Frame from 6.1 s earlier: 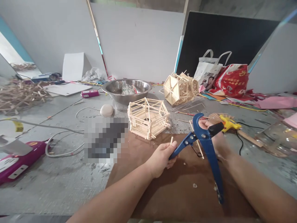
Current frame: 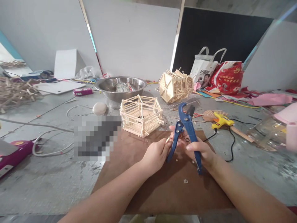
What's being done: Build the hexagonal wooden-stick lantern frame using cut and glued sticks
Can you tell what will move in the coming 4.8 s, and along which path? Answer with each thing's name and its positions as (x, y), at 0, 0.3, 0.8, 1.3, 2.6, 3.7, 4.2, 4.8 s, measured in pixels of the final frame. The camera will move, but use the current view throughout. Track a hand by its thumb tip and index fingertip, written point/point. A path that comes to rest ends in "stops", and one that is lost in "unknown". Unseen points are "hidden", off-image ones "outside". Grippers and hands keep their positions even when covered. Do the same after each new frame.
blue pipe cutter: (187, 123) (195, 124) (173, 134) (173, 136) (178, 131) (175, 136) stops
short wooden stick: (168, 141) (160, 130) (164, 132) (165, 134) (160, 134) (164, 135) stops
left hand: (172, 143)/(170, 152) (162, 133)/(160, 142) (166, 135)/(167, 137) (167, 137)/(167, 141) (163, 133)/(160, 135) (165, 136)/(160, 137) (164, 135)/(160, 138) (165, 135)/(161, 140)
right hand: (188, 148)/(175, 131) (184, 138)/(184, 129) (179, 148)/(175, 131) (178, 148)/(173, 133) (182, 140)/(179, 128) (180, 144)/(175, 131) stops

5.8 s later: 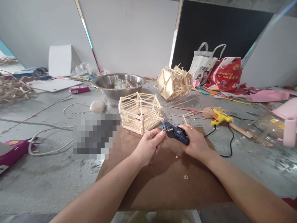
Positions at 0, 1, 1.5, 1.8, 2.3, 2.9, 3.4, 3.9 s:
blue pipe cutter: (175, 132) (176, 133) (175, 133) (174, 134) (174, 134) (176, 138) stops
short wooden stick: (167, 131) (167, 136) (167, 136) (167, 136) (168, 136) (172, 141) (172, 140) (168, 139)
left hand: (166, 132)/(164, 141) (170, 136)/(167, 145) (169, 137)/(167, 144) (168, 139)/(166, 142) (170, 138)/(173, 140) (171, 141)/(169, 149) (172, 140)/(169, 149) (171, 140)/(167, 147)
right hand: (181, 140)/(177, 128) (179, 139)/(178, 133) (179, 140)/(179, 135) (180, 140)/(179, 136) (178, 141)/(173, 129) (176, 146)/(174, 129) (176, 145)/(174, 131) (176, 143)/(175, 135)

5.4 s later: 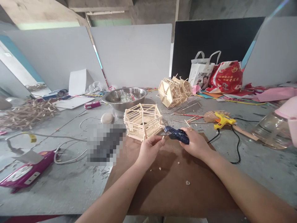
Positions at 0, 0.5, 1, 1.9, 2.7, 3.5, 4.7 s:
blue pipe cutter: (176, 134) (173, 140) (173, 140) (173, 141) (177, 131) (174, 137) (173, 141)
short wooden stick: (163, 138) (164, 142) (164, 142) (162, 143) (165, 139) (141, 120) (142, 118)
left hand: (166, 141)/(164, 143) (167, 144)/(167, 143) (167, 144)/(168, 144) (167, 144)/(167, 148) (168, 140)/(167, 145) (146, 118)/(141, 120) (144, 122)/(141, 115)
right hand: (182, 141)/(179, 131) (180, 146)/(176, 134) (180, 146)/(176, 136) (181, 146)/(178, 140) (183, 137)/(182, 129) (182, 140)/(180, 134) (182, 142)/(178, 138)

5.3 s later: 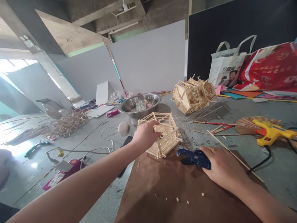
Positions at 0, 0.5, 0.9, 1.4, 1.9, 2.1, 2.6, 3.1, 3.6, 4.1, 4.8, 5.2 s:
blue pipe cutter: (195, 158) (194, 159) (195, 160) (195, 160) (194, 157) (195, 154) (200, 151) (196, 161) (196, 161) (196, 160) (195, 158) (195, 152)
short wooden stick: (156, 130) (156, 127) (155, 126) (156, 130) (155, 123) (170, 137) (184, 157) (185, 164) (185, 166) (183, 164) (181, 163) (185, 160)
left hand: (159, 133)/(158, 125) (157, 133)/(156, 124) (158, 133)/(156, 122) (159, 134)/(156, 130) (158, 127)/(156, 125) (168, 140)/(169, 141) (188, 162)/(187, 161) (187, 167)/(190, 170) (187, 167)/(188, 174) (183, 166)/(181, 177) (183, 165)/(183, 174) (186, 164)/(187, 167)
right hand: (206, 161)/(200, 151) (207, 163)/(199, 150) (208, 163)/(200, 150) (208, 163)/(199, 151) (206, 162)/(199, 150) (205, 158)/(199, 148) (206, 157)/(201, 142) (202, 167)/(196, 152) (203, 167)/(198, 156) (204, 167)/(200, 157) (204, 165)/(202, 157) (204, 160)/(204, 153)

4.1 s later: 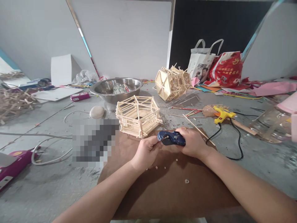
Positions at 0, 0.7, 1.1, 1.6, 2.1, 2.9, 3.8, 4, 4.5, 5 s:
blue pipe cutter: (172, 138) (171, 137) (172, 132) (172, 132) (171, 134) (170, 135) (170, 137) (170, 138) (171, 141) (171, 142)
short wooden stick: (161, 141) (159, 140) (163, 137) (143, 123) (136, 113) (136, 110) (138, 117) (137, 118) stops
left hand: (162, 142)/(159, 152) (161, 141)/(160, 149) (164, 140)/(164, 143) (147, 124)/(145, 127) (140, 110)/(136, 115) (139, 115)/(135, 112) (138, 115)/(139, 119) (134, 117)/(141, 117) (136, 121)/(140, 117) (138, 122)/(141, 118)
right hand: (178, 142)/(175, 135) (178, 141)/(176, 136) (178, 137)/(178, 132) (179, 135)/(178, 129) (178, 137)/(177, 133) (178, 138)/(175, 132) (178, 139)/(175, 133) (178, 139)/(174, 133) (179, 141)/(174, 134) (180, 141)/(175, 134)

